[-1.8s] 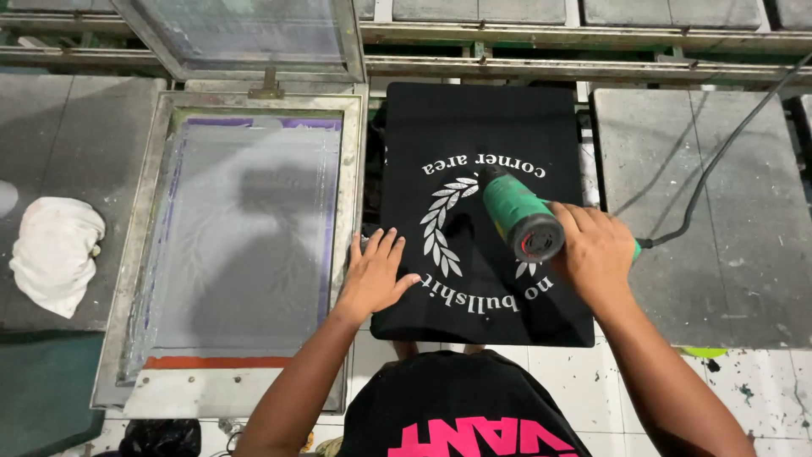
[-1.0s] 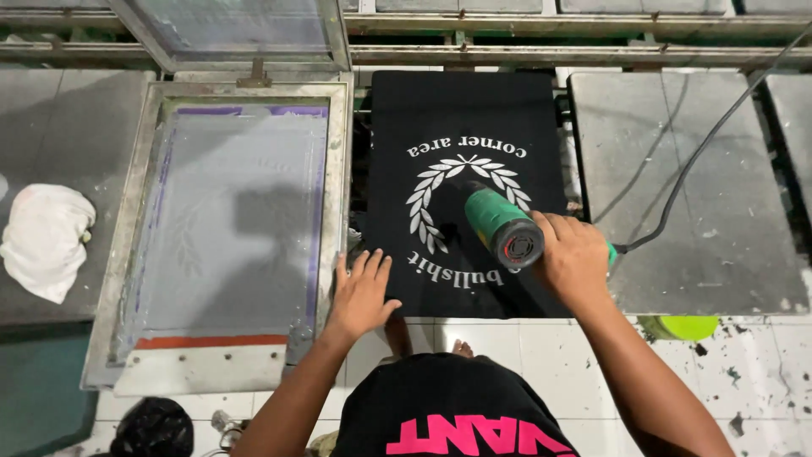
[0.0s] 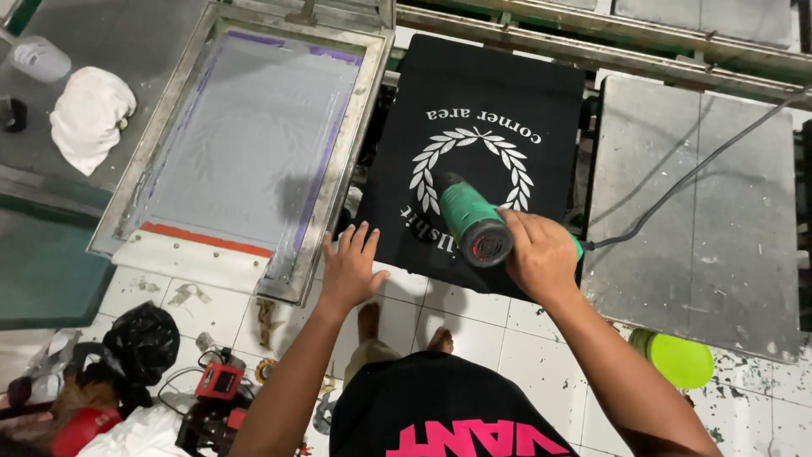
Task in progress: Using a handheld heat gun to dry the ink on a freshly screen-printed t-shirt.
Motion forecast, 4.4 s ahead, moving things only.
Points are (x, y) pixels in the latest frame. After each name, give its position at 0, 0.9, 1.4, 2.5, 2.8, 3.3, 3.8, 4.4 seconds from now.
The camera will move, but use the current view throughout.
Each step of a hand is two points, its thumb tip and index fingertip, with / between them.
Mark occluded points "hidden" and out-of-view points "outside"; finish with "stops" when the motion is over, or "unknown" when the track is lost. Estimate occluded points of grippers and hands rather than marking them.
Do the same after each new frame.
green heat gun: (476, 222) (450, 209) (476, 186) (501, 150) (501, 136) (466, 130) (447, 130) (451, 131)
left hand: (388, 275)/(376, 233) (354, 244)/(360, 208) (354, 233)/(360, 196) (385, 225)/(385, 185) (397, 217)/(389, 181) (374, 211)/(376, 173) (370, 201)/(376, 171) (371, 200)/(377, 172)
right hand: (509, 232)/(504, 212) (479, 232)/(478, 204) (504, 204)/(506, 188) (528, 164)/(528, 146) (526, 150)/(528, 133) (493, 141)/(492, 123) (475, 140)/(472, 123) (481, 143)/(478, 124)

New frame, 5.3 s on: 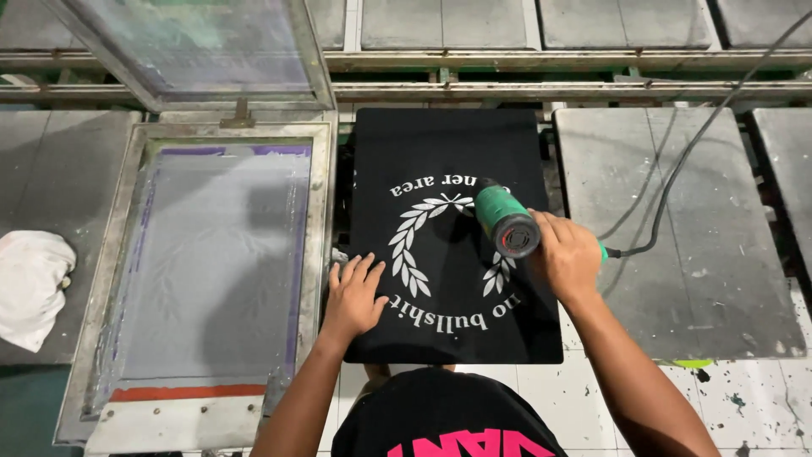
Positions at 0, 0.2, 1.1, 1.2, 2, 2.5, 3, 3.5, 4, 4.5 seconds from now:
green heat gun: (507, 221) (517, 233) (549, 242) (543, 246) (488, 243) (420, 248) (404, 258) (476, 254) (507, 249) (431, 251)
left hand: (385, 297)/(381, 266) (387, 293)/(385, 262) (380, 298)/(373, 269) (380, 298)/(373, 269) (370, 304)/(365, 273) (356, 309)/(354, 275) (352, 310)/(349, 276) (368, 308)/(368, 275) (372, 305)/(368, 271) (363, 311)/(357, 277)
right hand: (537, 226)/(531, 214) (545, 239)/(543, 225) (573, 252)/(577, 238) (572, 255)/(569, 240) (521, 250)/(512, 235) (454, 254)/(443, 235) (439, 266)/(424, 246) (507, 263)/(497, 247) (539, 260)/(531, 245) (463, 254)/(452, 239)

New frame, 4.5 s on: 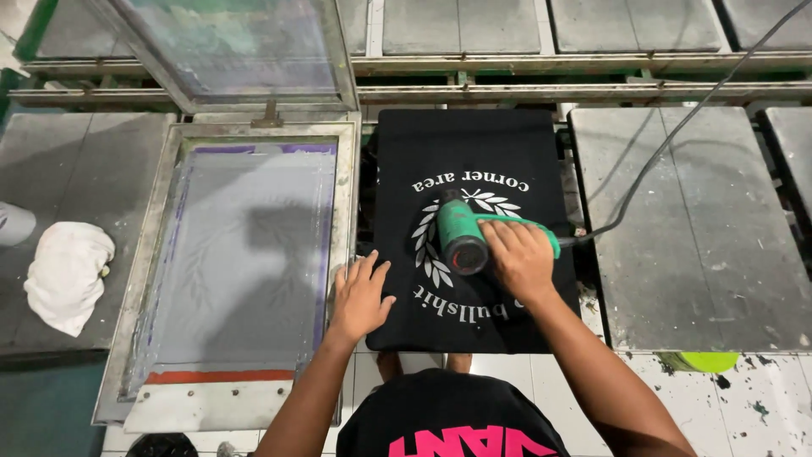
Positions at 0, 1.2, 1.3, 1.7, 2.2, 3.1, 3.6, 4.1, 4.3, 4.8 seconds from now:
green heat gun: (462, 235) (531, 259) (532, 259) (490, 259) (476, 274) (513, 289) (440, 319) (515, 320) (557, 326) (561, 336)
left hand: (392, 297)/(386, 265) (402, 293)/(401, 260) (402, 293)/(401, 262) (400, 297)/(393, 266) (400, 309)/(387, 278) (391, 316)/(385, 286) (374, 352)/(370, 319) (384, 352)/(385, 318) (398, 351)/(399, 318) (424, 346)/(416, 314)
right hand: (494, 238)/(482, 223) (564, 273)/(553, 253) (563, 273)/(553, 253) (522, 267)/(510, 247) (512, 274)/(492, 258) (547, 296)/(533, 278) (471, 321)/(455, 300) (552, 325)/(539, 310) (597, 336)/(583, 321) (601, 338)/(583, 324)

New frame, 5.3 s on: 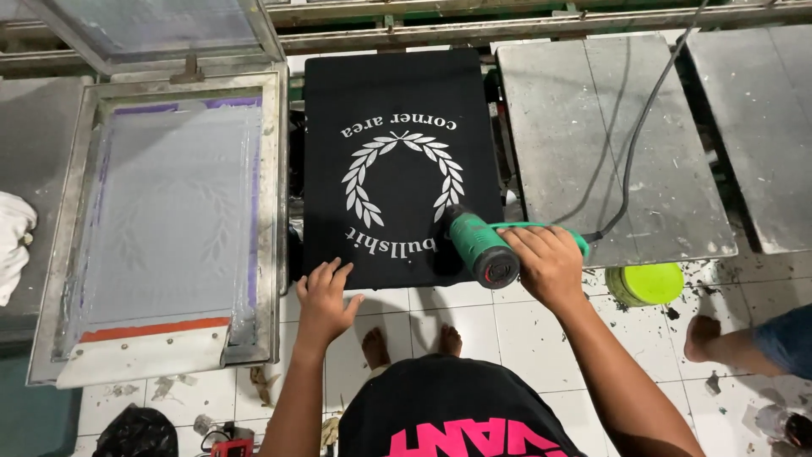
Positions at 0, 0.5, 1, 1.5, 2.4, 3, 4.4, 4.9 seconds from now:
green heat gun: (485, 248) (488, 238) (477, 277) (486, 292) (484, 298) (472, 305) (339, 295) (382, 289)
left hand: (361, 295)/(350, 267) (352, 297)/(343, 267) (339, 296)/(332, 266) (335, 296)/(330, 268) (344, 302)/(336, 274) (337, 298)/(325, 269) (290, 300)/(287, 270) (300, 299)/(299, 268)
right hand: (518, 241)/(502, 233) (527, 237)/(511, 227) (514, 277)/(498, 263) (527, 292)/(506, 279) (524, 293)/(506, 282) (506, 297)/(488, 286) (368, 286)/(355, 277) (414, 286)/(400, 274)

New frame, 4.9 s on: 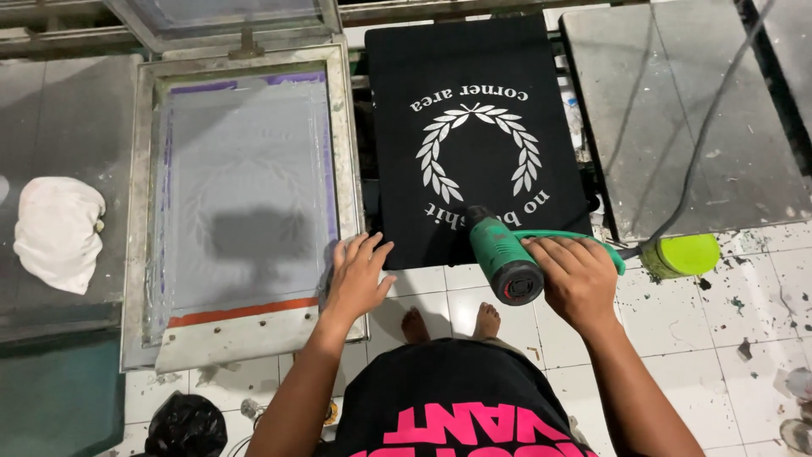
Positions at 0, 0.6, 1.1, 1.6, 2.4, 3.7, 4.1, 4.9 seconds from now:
green heat gun: (506, 259) (473, 236) (474, 211) (482, 165) (468, 128) (527, 116) (457, 132) (463, 132)
left hand: (393, 276)/(390, 245) (388, 279)/(385, 247) (387, 277)/(383, 243) (395, 256)/(384, 226) (400, 225)/(386, 193) (404, 212)/(395, 187) (401, 226)/(390, 197) (411, 216)/(392, 185)
right hand: (543, 255)/(526, 243) (507, 228)/(492, 220) (504, 207)/(492, 195) (516, 164)/(501, 147) (498, 125)/(482, 110) (557, 113)/(544, 105) (485, 127)/(471, 116) (495, 125)/(478, 115)

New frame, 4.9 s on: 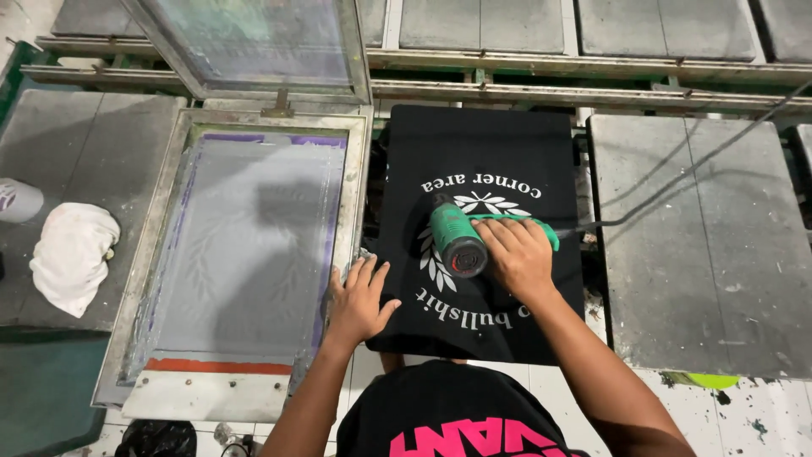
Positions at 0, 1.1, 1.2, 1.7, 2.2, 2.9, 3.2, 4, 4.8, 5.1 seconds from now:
green heat gun: (458, 237) (508, 238) (524, 241) (582, 247) (583, 242) (565, 243) (560, 241) (473, 237) (462, 249) (496, 247)
left hand: (399, 300)/(386, 265) (393, 292)/(387, 257) (396, 291)/(389, 256) (414, 288)/(408, 255) (423, 291)/(412, 256) (416, 295)/(405, 261) (412, 295)/(401, 262) (387, 303)/(378, 268) (387, 305)/(382, 271) (396, 304)/(394, 271)
right hand: (490, 238)/(476, 223) (538, 249)/(532, 233) (555, 250)/(549, 237) (609, 256)/(614, 254) (607, 252)/(612, 242) (601, 245)/(590, 236) (593, 242)/(585, 232) (493, 238)/(488, 221) (482, 248)/(478, 232) (519, 245)/(516, 231)

